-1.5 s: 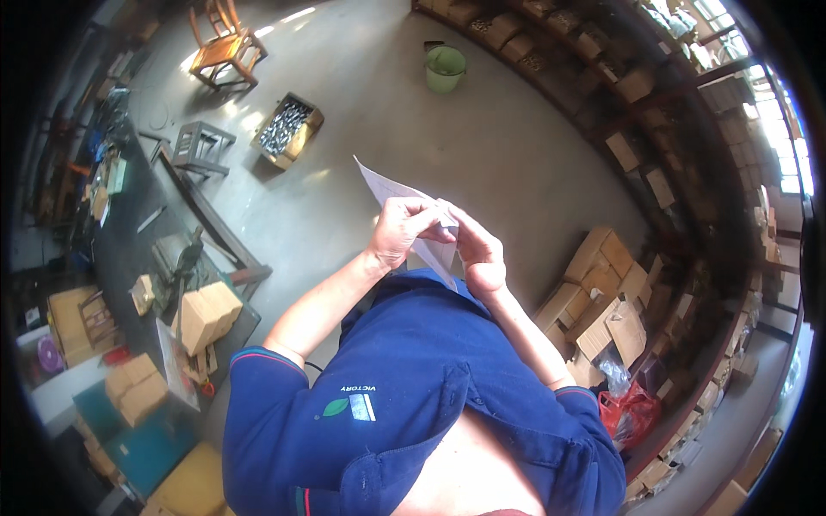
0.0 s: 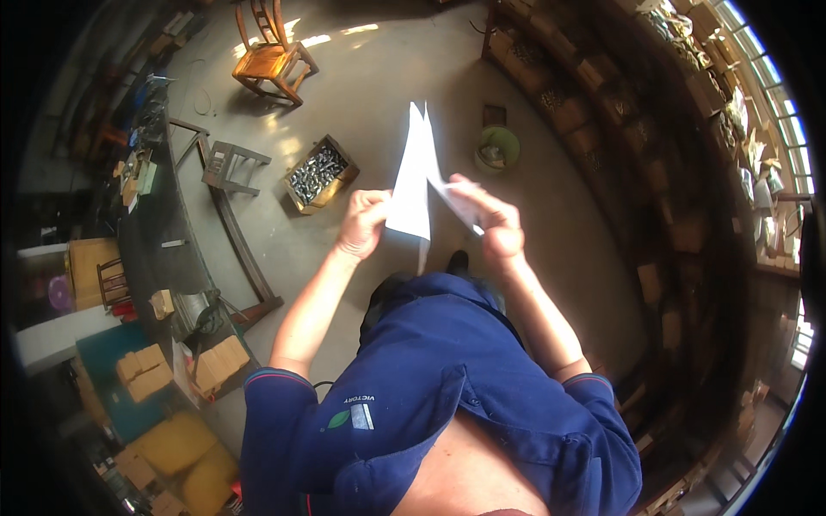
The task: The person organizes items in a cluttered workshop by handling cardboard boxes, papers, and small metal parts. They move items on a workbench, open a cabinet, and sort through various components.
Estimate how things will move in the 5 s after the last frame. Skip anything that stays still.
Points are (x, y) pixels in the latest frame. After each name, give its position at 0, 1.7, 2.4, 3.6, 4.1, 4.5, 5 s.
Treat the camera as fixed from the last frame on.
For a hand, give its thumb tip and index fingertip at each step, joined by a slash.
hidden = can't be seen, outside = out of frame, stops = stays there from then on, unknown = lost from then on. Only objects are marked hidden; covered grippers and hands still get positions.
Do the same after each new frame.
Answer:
white sheet of paper: (416, 187) (414, 103) (416, 104) (420, 126) (485, 157) (506, 171) (492, 158)
left hand: (389, 209)/(389, 218) (407, 114)/(406, 105) (392, 66)/(412, 69) (416, 91)/(425, 97) (397, 119)/(404, 122) (347, 199)/(349, 201) (396, 188)/(394, 189)
right hand: (493, 236)/(460, 193) (378, 101)/(383, 82) (394, 77)/(402, 77) (404, 112)/(403, 98) (492, 130)/(491, 134) (512, 150)/(510, 152) (497, 156)/(502, 161)

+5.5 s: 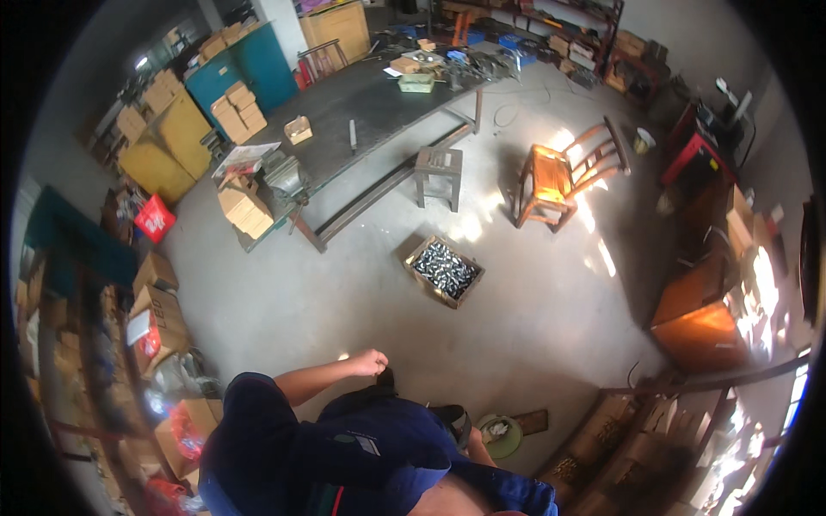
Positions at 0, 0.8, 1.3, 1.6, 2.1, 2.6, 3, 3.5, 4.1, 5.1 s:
air blow gun with hose: hidden hidden (523, 59) (523, 59) (523, 59) (523, 59) (523, 59) (523, 59) (531, 69) (433, 96)
left hand: (383, 366)/(387, 363) (321, 341)/(325, 341) (352, 280)/(354, 284) (382, 226)/(386, 229) (374, 170)/(377, 172) (376, 174)/(378, 176) (438, 134)/(438, 137) (413, 158)/(414, 161) (478, 109)/(476, 112) (437, 185)/(440, 187)
right hand: (464, 425)/(461, 428) (447, 334)/(443, 336) (474, 291)/(471, 290) (491, 282)/(487, 282) (489, 221)/(486, 223) (536, 145)/(532, 149) (534, 107)/(531, 110) (537, 80)/(535, 83) (531, 72)/(532, 74) (444, 99)/(444, 100)

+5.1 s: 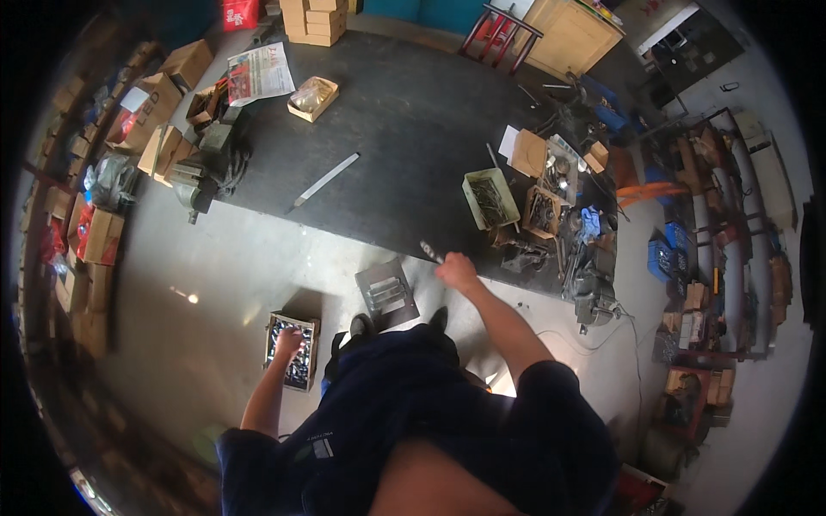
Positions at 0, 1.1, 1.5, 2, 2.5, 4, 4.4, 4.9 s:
air blow gun with hose: (436, 255) (542, 111) (549, 117) (420, 80) (415, 66) (536, 125) (574, 117) (505, 116)
left hand: (303, 331)/(307, 334) (369, 300)/(366, 298) (363, 307)/(363, 307) (373, 294)/(370, 290) (355, 335)/(352, 331) (332, 336)/(333, 334) (357, 292)/(356, 291) (369, 293)/(363, 291)
right hand: (446, 272)/(450, 267) (533, 116)/(534, 123) (539, 125)/(538, 130) (417, 94)/(423, 99) (416, 81)/(423, 86) (533, 131)/(534, 137) (570, 124)/(568, 129) (504, 128)/(506, 133)

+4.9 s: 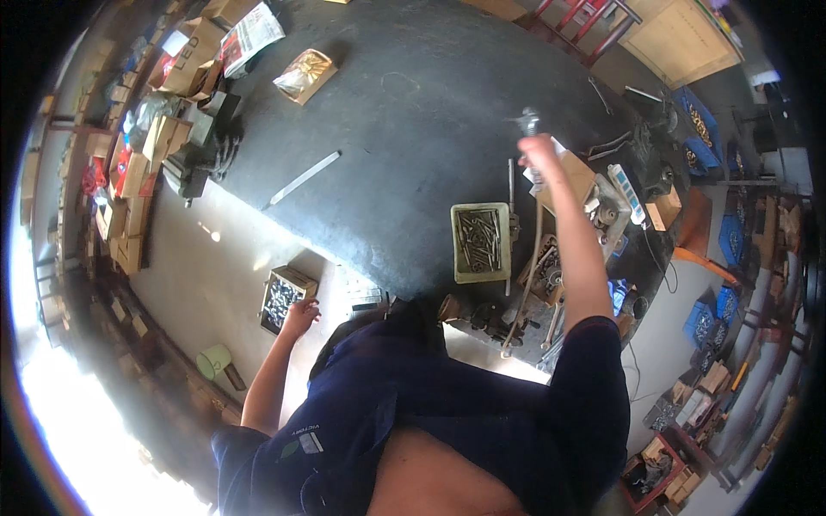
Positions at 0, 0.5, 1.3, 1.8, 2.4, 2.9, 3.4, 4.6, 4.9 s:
air blow gun with hose: (529, 129) (350, 262) (263, 260) (292, 359) (504, 475) (604, 423) (585, 407) (579, 415) (578, 416)
left hand: (316, 311)/(316, 304) (304, 342)/(306, 335) (283, 353)/(287, 347) (290, 317)/(298, 313) (328, 327)/(333, 324) (327, 360)/(329, 353) (307, 362)/(310, 355) (236, 347)/(239, 347) (190, 276)/(194, 274)
right hand: (523, 146)/(525, 154) (392, 250)/(399, 256) (307, 250)/(314, 254) (334, 348)/(347, 355) (521, 445)/(516, 442) (612, 407)/(610, 406) (578, 396)/(574, 399) (251, 265)/(251, 267) (260, 239)/(261, 242)

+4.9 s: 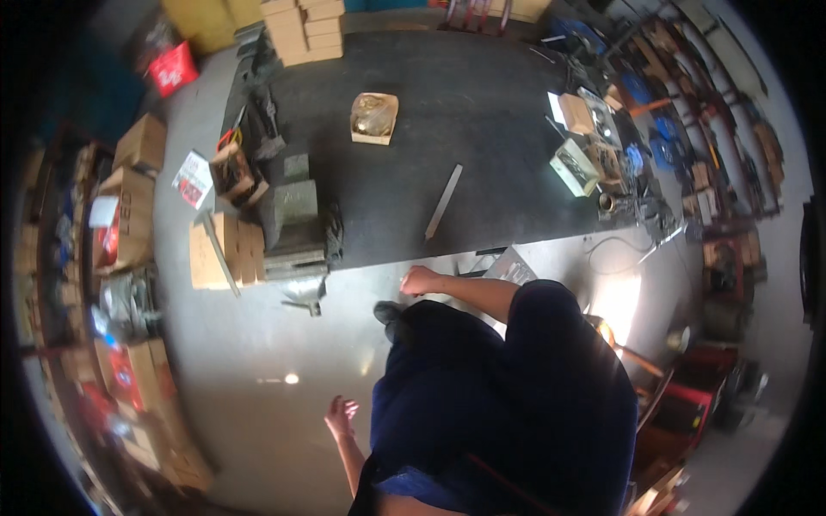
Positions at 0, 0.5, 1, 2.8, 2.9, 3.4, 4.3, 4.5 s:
green plastic tray of drill bits: (574, 168) (574, 168) (574, 168) (574, 168) (574, 168) (497, 171) (474, 169) (431, 131)
left hand: (340, 395)/(340, 391) (288, 395)/(290, 391) (250, 363)/(254, 361) (344, 316)/(344, 313) (348, 324)/(348, 322) (355, 329)/(355, 327) (331, 367)/(333, 364) (324, 381)/(327, 378)
right hand: (411, 285)/(414, 287) (429, 296)/(434, 299) (437, 317)/(433, 315) (535, 189)/(541, 185) (537, 186)/(541, 180) (522, 193)/(523, 193) (498, 194)/(495, 192) (462, 155)/(458, 154)

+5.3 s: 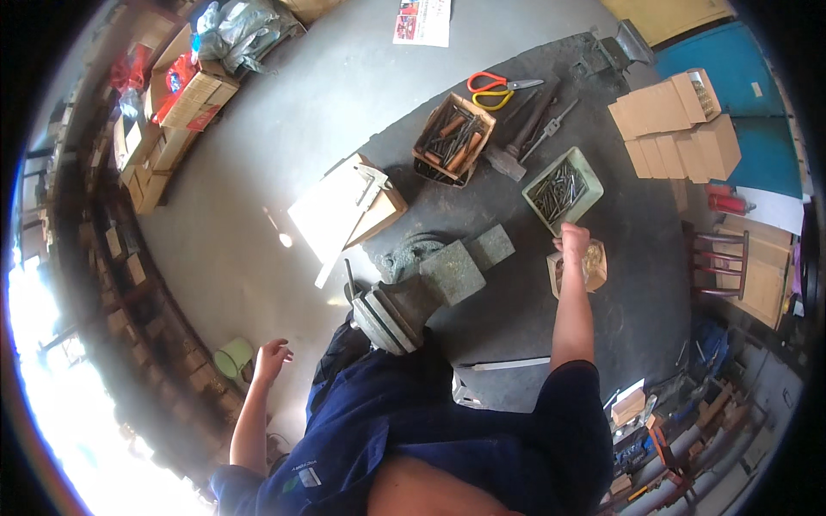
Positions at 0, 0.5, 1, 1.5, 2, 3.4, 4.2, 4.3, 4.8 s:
left hand: (285, 347)/(288, 340) (287, 335)/(290, 328) (283, 338)/(285, 330) (287, 333)/(288, 325) (378, 230)/(384, 212) (443, 157)/(442, 153) (433, 160)/(430, 157) (435, 161)/(431, 158) (440, 154)/(433, 151)
right hand: (567, 227)/(565, 230) (485, 174)/(473, 158) (480, 178)/(465, 160) (482, 184)/(475, 169) (468, 172)/(471, 163) (524, 231)/(524, 216) (513, 263)/(510, 248) (514, 266)/(512, 251) (509, 268)/(507, 254)

